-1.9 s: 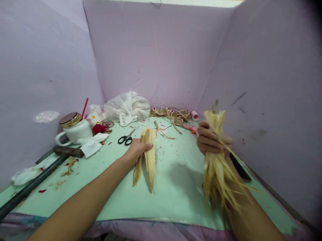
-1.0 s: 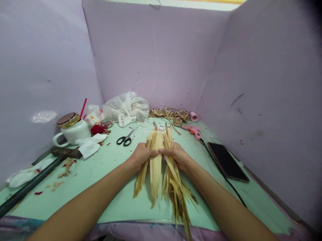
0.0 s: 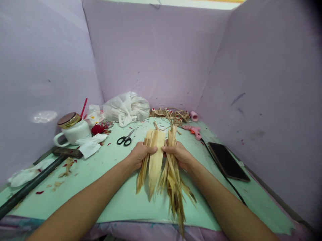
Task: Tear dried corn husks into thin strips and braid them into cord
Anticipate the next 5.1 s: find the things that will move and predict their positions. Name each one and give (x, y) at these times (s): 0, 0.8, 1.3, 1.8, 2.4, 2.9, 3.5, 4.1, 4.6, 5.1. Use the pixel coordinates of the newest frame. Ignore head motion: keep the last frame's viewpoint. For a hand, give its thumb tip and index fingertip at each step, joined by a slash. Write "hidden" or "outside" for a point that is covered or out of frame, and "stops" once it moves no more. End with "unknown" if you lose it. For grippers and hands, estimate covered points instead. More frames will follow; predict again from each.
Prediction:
wide dried corn husk pieces: (153, 155) (145, 149) (147, 151) (153, 156) (155, 158) (155, 159) (149, 154) (144, 149) (148, 152) (151, 155)
bundle of thin corn husk strips: (173, 171) (192, 163) (182, 169) (175, 174) (173, 175) (172, 175) (177, 172) (219, 163) (189, 170) (175, 175)
left hand: (160, 150)/(159, 146) (154, 147)/(149, 147) (153, 146)/(148, 146) (160, 150)/(157, 147) (159, 152)/(156, 151) (161, 154)/(157, 153) (159, 151)/(156, 149) (154, 147)/(149, 146) (156, 147)/(152, 147) (160, 149)/(157, 150)
right hand: (161, 149)/(162, 145) (185, 139)/(184, 132) unknown

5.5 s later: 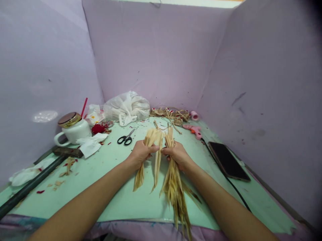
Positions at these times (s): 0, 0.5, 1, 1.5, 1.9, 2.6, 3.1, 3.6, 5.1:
wide dried corn husk pieces: (150, 153) (152, 154) (150, 153) (152, 157) (153, 156) (148, 151) (149, 151) (144, 154) (153, 157)
left hand: (161, 147)/(155, 147) (159, 148)/(155, 149) (158, 148)/(153, 149) (159, 154)/(157, 152) (162, 159)/(160, 152) (159, 147)/(155, 151) (158, 145)/(154, 149) (156, 145)/(151, 145) (158, 154)/(154, 154)
right hand: (162, 151)/(165, 147) (161, 152)/(165, 147) (161, 150)/(169, 147) (157, 152)/(160, 148) (157, 153)/(158, 149) (157, 150)/(160, 149) (157, 150)/(159, 148) stops

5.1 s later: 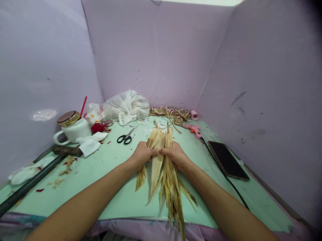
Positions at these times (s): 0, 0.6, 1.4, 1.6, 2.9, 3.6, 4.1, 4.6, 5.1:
wide dried corn husk pieces: (153, 156) (145, 152) (143, 149) (148, 152) (154, 161) (152, 162) (150, 159) (150, 159) (152, 157)
bundle of thin corn husk strips: (170, 174) (174, 170) (214, 163) (179, 172) (171, 174) (173, 173) (174, 173) stops
left hand: (158, 153)/(154, 153) (156, 147)/(152, 147) (151, 144)/(146, 144) (158, 147)/(152, 147) (162, 140)/(169, 145) (161, 151)/(163, 147) (159, 149)/(162, 148) (161, 152)/(161, 147) (160, 149)/(159, 145)
right hand: (160, 152)/(158, 145) (165, 143)/(171, 140) (194, 129)/(186, 127) (166, 145)/(164, 140) (157, 150)/(162, 148) (159, 150)/(161, 146) (162, 148)/(162, 145) (162, 150)/(163, 146) (163, 146)/(165, 143)

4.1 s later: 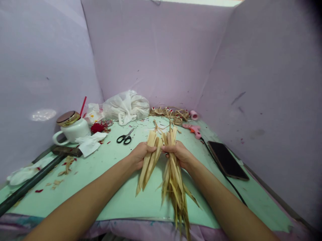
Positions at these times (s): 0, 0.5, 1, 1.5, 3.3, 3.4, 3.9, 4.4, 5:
wide dried corn husk pieces: (150, 159) (149, 159) (152, 157) (152, 158) (148, 152) (146, 151) (149, 157) (150, 158) (151, 158)
bundle of thin corn husk strips: (174, 173) (175, 173) (176, 172) (174, 173) (186, 168) (195, 167) (176, 172) (171, 174) (171, 174)
left hand: (159, 148)/(161, 148) (161, 152)/(161, 147) (159, 149)/(159, 145) (161, 150)/(159, 146) (157, 147)/(154, 145) (155, 146)/(152, 145) (160, 148)/(156, 147) (159, 152)/(158, 150) (158, 152)/(158, 150)
right hand: (161, 148)/(162, 145) (162, 150)/(163, 146) (163, 146)/(165, 143) (159, 151)/(163, 148) (175, 141)/(175, 137) (184, 139)/(181, 134) (165, 148)/(161, 143) (159, 152)/(156, 147) (159, 153)/(157, 145)

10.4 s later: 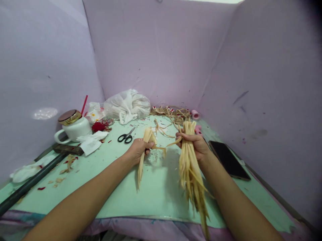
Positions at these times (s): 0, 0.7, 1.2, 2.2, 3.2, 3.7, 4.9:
wide dried corn husk pieces: (145, 151) (152, 154) (152, 156) (152, 154) (145, 150) (149, 158) (152, 163)
bundle of thin corn husk strips: (190, 165) (175, 172) (173, 172) (172, 172) (206, 165) (173, 173) (172, 173)
left hand: (155, 144)/(152, 144) (161, 150)/(160, 150) (161, 150)/(155, 151) (160, 148)/(155, 149) (155, 145)/(151, 145) (165, 150)/(159, 152) (162, 151)/(163, 149)
right hand: (183, 135)/(183, 131) (163, 148)/(162, 144) (161, 150)/(158, 145) (161, 149)/(159, 144) (188, 133)/(181, 128) (161, 144)/(160, 148) (159, 147)/(163, 146)

